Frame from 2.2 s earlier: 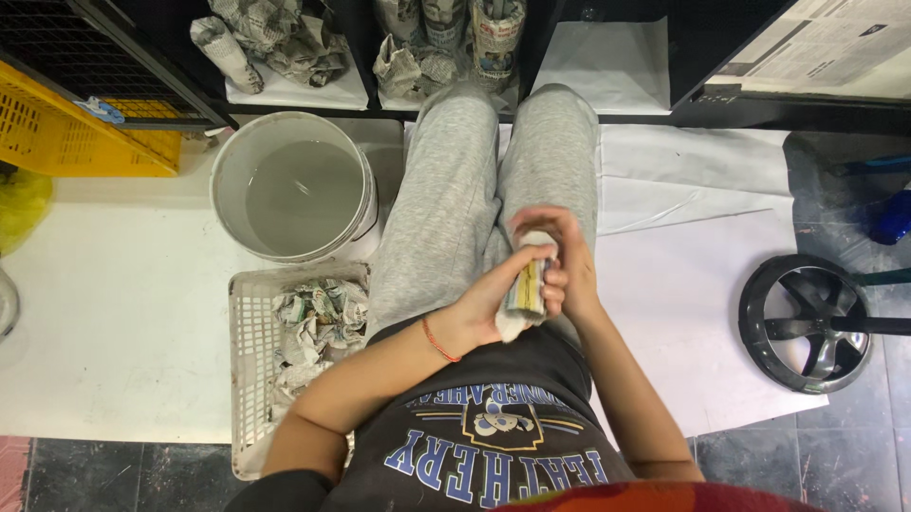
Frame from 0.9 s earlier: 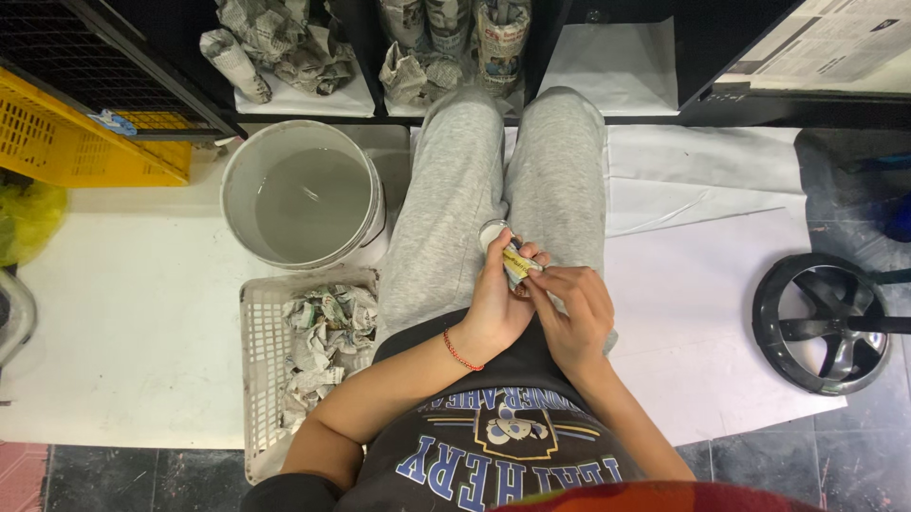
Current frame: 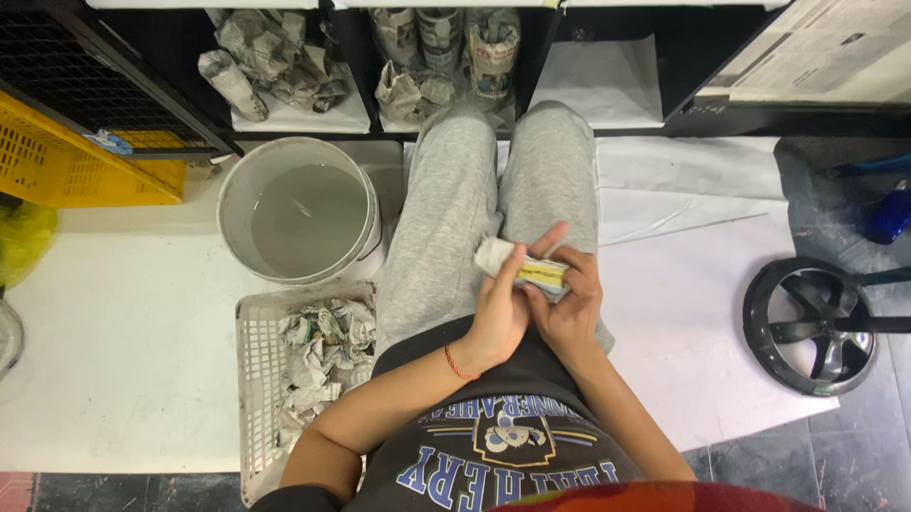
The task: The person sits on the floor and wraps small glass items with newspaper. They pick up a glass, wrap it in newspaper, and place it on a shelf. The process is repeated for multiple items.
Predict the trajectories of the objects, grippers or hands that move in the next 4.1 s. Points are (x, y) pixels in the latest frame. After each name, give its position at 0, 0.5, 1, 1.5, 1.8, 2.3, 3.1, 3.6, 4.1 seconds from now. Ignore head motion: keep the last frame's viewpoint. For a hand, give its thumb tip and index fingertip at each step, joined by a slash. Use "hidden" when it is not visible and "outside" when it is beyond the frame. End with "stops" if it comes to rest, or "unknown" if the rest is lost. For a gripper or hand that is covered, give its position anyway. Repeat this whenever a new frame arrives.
small glass wrapped in yellow-printed newspaper: (527, 269) (555, 265) (563, 267) (565, 268) (544, 275) (542, 290) (519, 280) (479, 154) outside
left hand: (516, 244)/(551, 238) (536, 286)/(535, 252) (560, 303)/(555, 266) (567, 315)/(557, 253) (555, 307)/(544, 242) (551, 317)/(536, 278) (534, 295)/(510, 255) (505, 177)/(472, 128) outside
right hand: (525, 283)/(562, 268) (576, 271)/(590, 260) (570, 279)/(592, 268) (588, 267)/(613, 260) (571, 275)/(573, 265) (568, 279)/(573, 274) (531, 267)/(538, 243) (482, 167)/(491, 153) outside

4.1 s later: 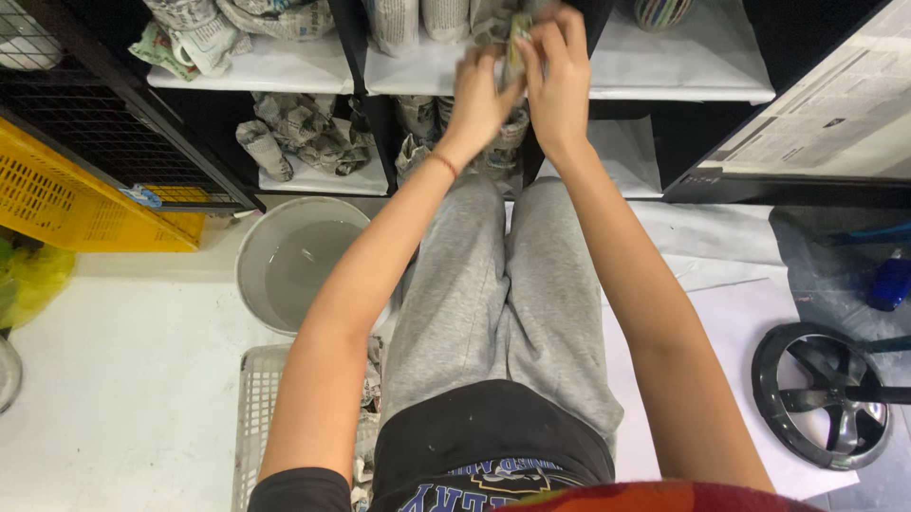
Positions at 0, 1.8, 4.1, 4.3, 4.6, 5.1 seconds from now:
small clear glass: hidden hidden (579, 108) (533, 160) (333, 289) (278, 363)
left hand: (522, 78)/(500, 38) (623, 51)/(626, 42) (594, 93)/(580, 77) (540, 169)/(529, 140) (318, 315)/(312, 287) (329, 392)/(293, 397)
right hand: (519, 48)/(531, 45) (620, 45)/(631, 32) (616, 93)/(627, 78) (532, 165)/(538, 137) (327, 308)/(332, 280) (278, 380)/(279, 366)

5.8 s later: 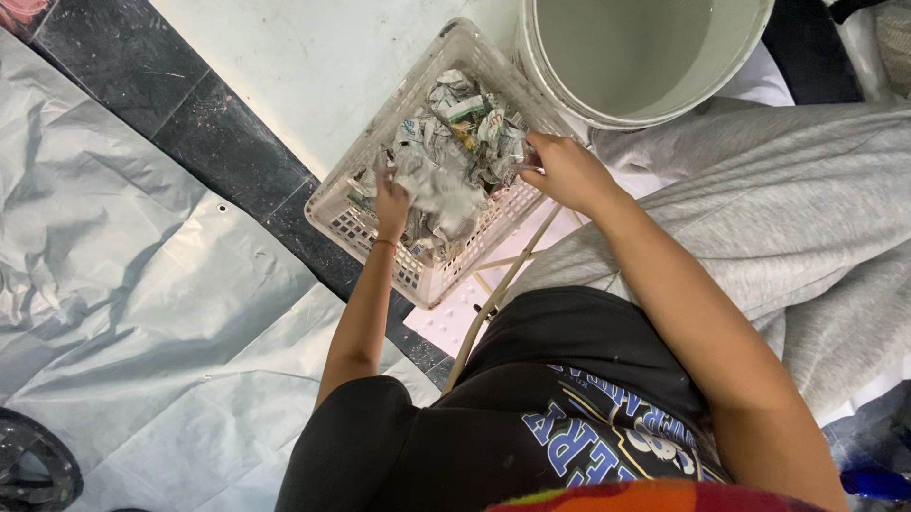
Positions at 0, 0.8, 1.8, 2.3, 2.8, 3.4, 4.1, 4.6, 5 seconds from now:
small clear glass: (531, 156) (655, 183) outside outside outside (886, 452) (871, 462) (878, 459) outside
round glass with colorful stripes: hidden hidden hidden hidden hidden (877, 414) (875, 435) (910, 458) outside
newspaper sheet with blue lettering: (431, 185) (523, 217) (898, 367) outside outside outside outside (909, 336) outside
left hand: (399, 182)/(399, 168) (476, 168)/(497, 133) outside unknown
right hand: (523, 173)/(531, 153) (623, 200)/(618, 189) outside outside outside (885, 425)/(888, 416) (878, 438)/(880, 429) (890, 429)/(866, 439) outside

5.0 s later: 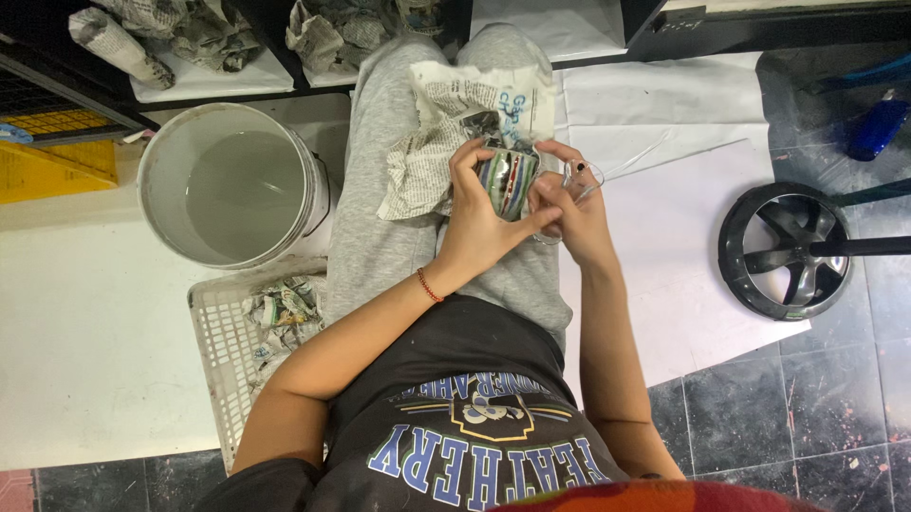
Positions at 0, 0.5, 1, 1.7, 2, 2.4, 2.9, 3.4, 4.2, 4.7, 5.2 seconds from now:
small clear glass: (572, 186) (592, 160) (679, 223) (600, 132) (645, 117) (581, 242) (626, 234) (522, 255) (547, 214) (552, 196) (555, 181)
round glass with colorful stripes: (508, 182) (526, 202) (520, 233) (520, 245) (524, 244) (518, 230) (517, 202) (523, 189) hidden hidden hidden
newspaper sheet with blue lettering: (463, 128) (492, 126) (555, 167) (541, 164) (565, 167) (552, 157) (549, 161) (560, 167) (551, 162) (519, 174) (518, 186)
left hand: (551, 214)/(488, 154) (529, 237)/(521, 171) (504, 273)/(542, 208) (503, 282)/(543, 223) (499, 279)/(547, 227) (503, 261)/(540, 204) (505, 223)/(525, 179) (495, 187)/(513, 169) (513, 221)/(519, 150) (517, 209)/(480, 121) (502, 183)/(473, 159)
right hand: (540, 182)/(541, 145) (560, 151)/(575, 130) (643, 189)/(689, 171) (578, 166)/(597, 130) (615, 125)/(631, 117) (549, 258)/(558, 215) (605, 231)/(610, 218) (511, 246)/(517, 197) (536, 231)/(544, 160) (530, 217)/(523, 145) (525, 221)/(533, 157)

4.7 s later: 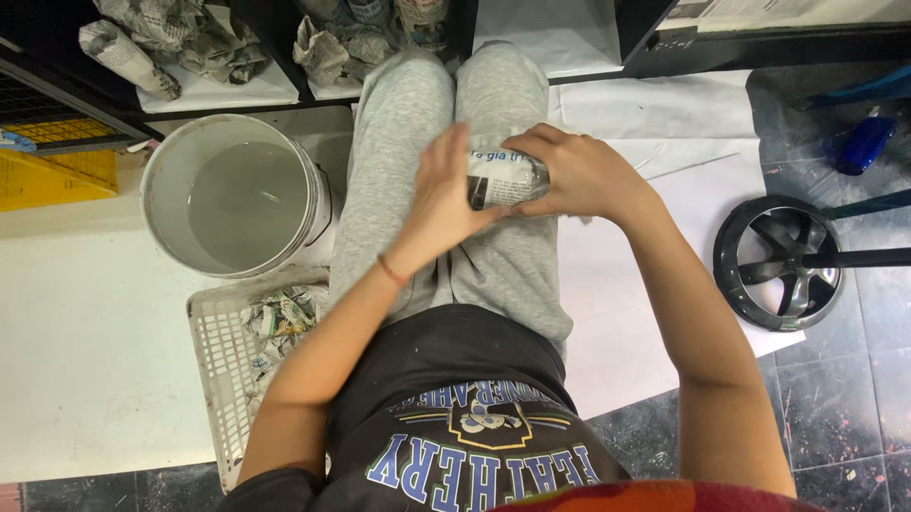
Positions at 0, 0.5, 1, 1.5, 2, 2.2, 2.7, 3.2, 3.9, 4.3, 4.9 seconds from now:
small clear glass: (538, 198) (541, 182) (566, 237) (584, 274) (541, 262) (557, 305) (577, 325) (570, 314) (559, 298) (485, 251) (479, 253)
newspaper sheet with blue lettering: (505, 176) (504, 189) (495, 219) (509, 223) (472, 265) (466, 269) (452, 274) (457, 260) (468, 245) (461, 227) (460, 223)
left hand: (505, 211)/(464, 125) (489, 186)/(460, 163) (471, 207)/(478, 183) (443, 217)/(474, 180) (411, 235)/(455, 207) (401, 238)/(446, 205) (399, 236)/(440, 200) (404, 235)/(442, 202) (426, 224)/(461, 189) (442, 222)/(476, 188) (443, 219)/(476, 187)
right hand: (518, 218)/(508, 147) (512, 223)/(518, 159) (511, 245)/(537, 177) (555, 260)/(574, 229) (501, 281)/(523, 221) (508, 292)/(522, 267) (515, 322)/(515, 296) (471, 281)/(501, 256) (504, 292)/(526, 236) (473, 257)/(474, 228) (478, 256)/(471, 234)

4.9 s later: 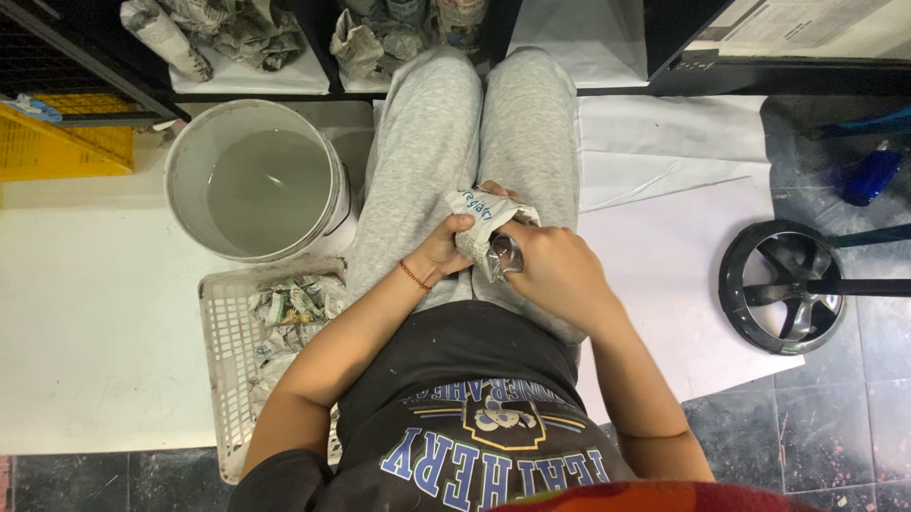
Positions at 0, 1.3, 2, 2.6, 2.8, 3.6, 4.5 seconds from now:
small clear glass: (505, 256) (466, 124) outside outside outside outside (251, 265)
newspaper sheet with blue lettering: (488, 225) (424, 71) outside outside outside outside hidden
left hand: (472, 220)/(504, 192) (367, 60)/(417, 36) outside outside outside outside (227, 269)/(239, 235)
right hand: (504, 258)/(499, 237) (403, 127)/(470, 30) outside outside outside outside (231, 269)/(233, 246)

